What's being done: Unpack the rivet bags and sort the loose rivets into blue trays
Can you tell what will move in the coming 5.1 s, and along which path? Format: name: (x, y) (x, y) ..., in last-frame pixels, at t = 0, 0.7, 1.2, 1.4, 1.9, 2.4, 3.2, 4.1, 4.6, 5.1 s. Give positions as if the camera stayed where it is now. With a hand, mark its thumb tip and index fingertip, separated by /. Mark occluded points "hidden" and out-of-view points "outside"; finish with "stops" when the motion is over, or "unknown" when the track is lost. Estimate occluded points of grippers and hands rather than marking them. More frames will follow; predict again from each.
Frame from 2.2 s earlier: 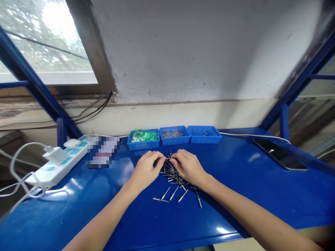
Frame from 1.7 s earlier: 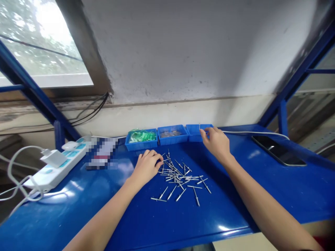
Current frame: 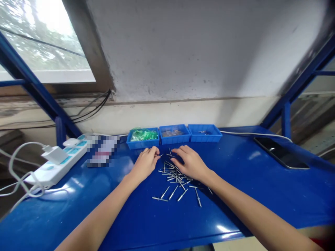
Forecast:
silver rivet: (160, 155) (170, 157) (203, 132) hidden hidden hidden hidden hidden hidden hidden
silver rivet: hidden hidden hidden (160, 172) (165, 162) (165, 160) (165, 162) (182, 141) hidden hidden
silver rivet: hidden hidden hidden hidden hidden hidden hidden hidden (165, 168) (168, 160)
left hand: (158, 156)/(158, 157) (167, 157)/(167, 161) (160, 172)/(159, 172) (156, 168)/(156, 173) (159, 160)/(160, 166) (161, 157)/(160, 165) (161, 160)/(162, 164) (162, 168)/(165, 169) (160, 169)/(161, 170) (165, 161)/(166, 160)
right hand: (173, 158)/(172, 151) (175, 158)/(173, 156) (204, 133)/(208, 130) (187, 147)/(188, 142) (171, 162)/(170, 163) (169, 164)/(171, 164) (168, 165)/(168, 162) (189, 145)/(188, 145) (185, 148)/(185, 141) (172, 162)/(172, 162)

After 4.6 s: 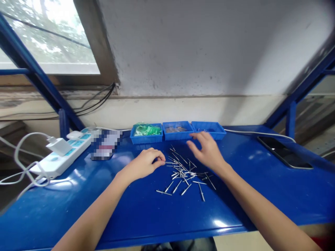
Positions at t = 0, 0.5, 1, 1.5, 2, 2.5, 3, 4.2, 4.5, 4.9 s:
silver rivet: (169, 162) (173, 154) (201, 125) hidden hidden hidden hidden hidden hidden hidden
silver rivet: hidden hidden hidden (170, 156) (173, 154) (207, 132) hidden hidden hidden hidden
silver rivet: hidden hidden hidden hidden hidden (172, 166) (174, 158) (171, 157) hidden hidden
left hand: (164, 163)/(164, 164) (170, 155)/(171, 155) (172, 165)/(172, 166) (163, 155)/(167, 157) (167, 154)/(168, 157) (169, 164)/(168, 165) (169, 155)/(171, 157) (167, 154)/(169, 160) (170, 161)/(175, 159) (170, 163)/(170, 165)
right hand: (189, 143)/(189, 137) (176, 156)/(176, 156) (203, 131)/(203, 132) (173, 159)/(172, 155) (175, 157)/(174, 155) (205, 131)/(207, 130) (176, 159)/(175, 160) (176, 159)/(175, 158) (214, 127)/(212, 128) (188, 145)/(187, 141)

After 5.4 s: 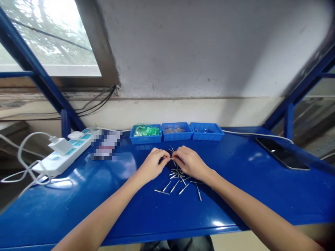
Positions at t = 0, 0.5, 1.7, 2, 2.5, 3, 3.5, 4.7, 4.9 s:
left hand: (168, 158)/(170, 161) (167, 155)/(169, 157) (167, 155)/(169, 161) (166, 154)/(171, 156) (167, 154)/(168, 156) (169, 152)/(169, 157) (168, 152)/(171, 154) (169, 151)/(171, 153) (169, 150)/(170, 156)
right hand: (173, 158)/(173, 160) (174, 155)/(173, 156) (178, 157)/(175, 156) (182, 152)/(182, 154) (189, 143)/(188, 140) (177, 156)/(176, 156) (179, 152)/(180, 153) (177, 153)/(177, 155) (177, 154)/(177, 155)

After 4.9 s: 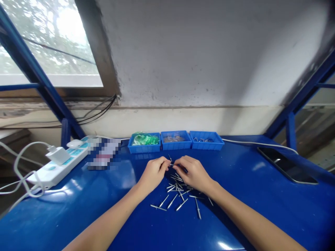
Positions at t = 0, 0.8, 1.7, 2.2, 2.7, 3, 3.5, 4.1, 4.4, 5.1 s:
blue tray with green plastic bags: (144, 143) (144, 143) (144, 143) (145, 144) (141, 149) (140, 151) (140, 153) (138, 152) (139, 153) (142, 153)
blue tray with brownish bags: (176, 141) (176, 141) (176, 141) (176, 141) (174, 144) (175, 148) (174, 149) (172, 150) (173, 150) (177, 150)
blue tray with rivets: (206, 141) (206, 141) (206, 141) (207, 140) (208, 144) (207, 146) (207, 147) (208, 147) (207, 148) (211, 149)
silver rivet: (172, 165) (172, 165) (202, 134) hidden hidden hidden hidden hidden hidden hidden
silver rivet: hidden hidden hidden (166, 149) (165, 153) (165, 158) (167, 159) (165, 160) (165, 160) (169, 164)
left hand: (168, 161)/(169, 168) (167, 165)/(170, 165) (177, 168)/(183, 168) (161, 152)/(164, 153) (160, 155)/(162, 155) (158, 159)/(161, 160) (160, 160)/(163, 161) (157, 160)/(160, 162) (159, 161)/(161, 163) (161, 163)/(163, 166)
right hand: (176, 166)/(176, 167) (178, 165)/(176, 161) (201, 142)/(202, 136) (188, 151)/(191, 139) (188, 153)/(190, 147) (189, 157)/(191, 152) (185, 157)/(185, 150) (184, 158)/(182, 152) (186, 157)/(186, 153) (189, 158)/(189, 153)

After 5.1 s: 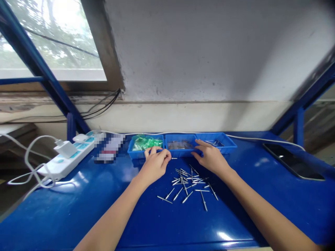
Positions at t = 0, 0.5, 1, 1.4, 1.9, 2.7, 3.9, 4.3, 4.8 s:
silver rivet: (173, 158) (183, 158) (183, 157) hidden hidden hidden hidden hidden hidden
silver rivet: hidden hidden hidden hidden (178, 162) (179, 162) (179, 161) (217, 133) hidden
left hand: (166, 157)/(168, 160) (175, 160)/(179, 160) (175, 159)/(178, 156) (173, 172)/(172, 177) (171, 159)/(173, 163) (172, 161)/(174, 165) (174, 160)/(178, 160) (171, 174)/(175, 178) (173, 171)/(174, 169)
right hand: (193, 152)/(193, 148) (189, 158)/(186, 152) (193, 157)/(191, 160) (194, 149)/(201, 158) (188, 158)/(186, 161) (184, 162)/(181, 162) (184, 161)/(182, 163) (216, 136)/(217, 136) (196, 149)/(193, 149)

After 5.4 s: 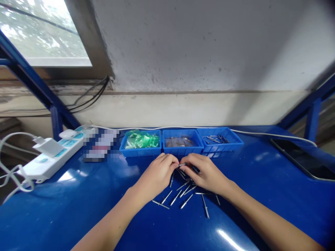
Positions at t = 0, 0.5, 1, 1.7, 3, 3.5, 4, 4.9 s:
silver rivet: hidden hidden (168, 171) (181, 158) (176, 169) (184, 163) (218, 132) hidden
silver rivet: hidden hidden hidden hidden hidden hidden (168, 170) (186, 165)
left hand: (174, 163)/(177, 167) (176, 164)/(175, 167) (160, 165)/(164, 169) (175, 160)/(176, 159) (174, 163)/(175, 164) (179, 164)/(178, 167) (165, 168)/(168, 167) (178, 164)/(182, 163)
right hand: (183, 168)/(180, 167) (189, 161)/(188, 164) (207, 142)/(206, 138) (187, 161)/(184, 162) (181, 173)/(179, 172) (190, 158)/(190, 164) (220, 133)/(222, 137) (191, 158)/(189, 173)

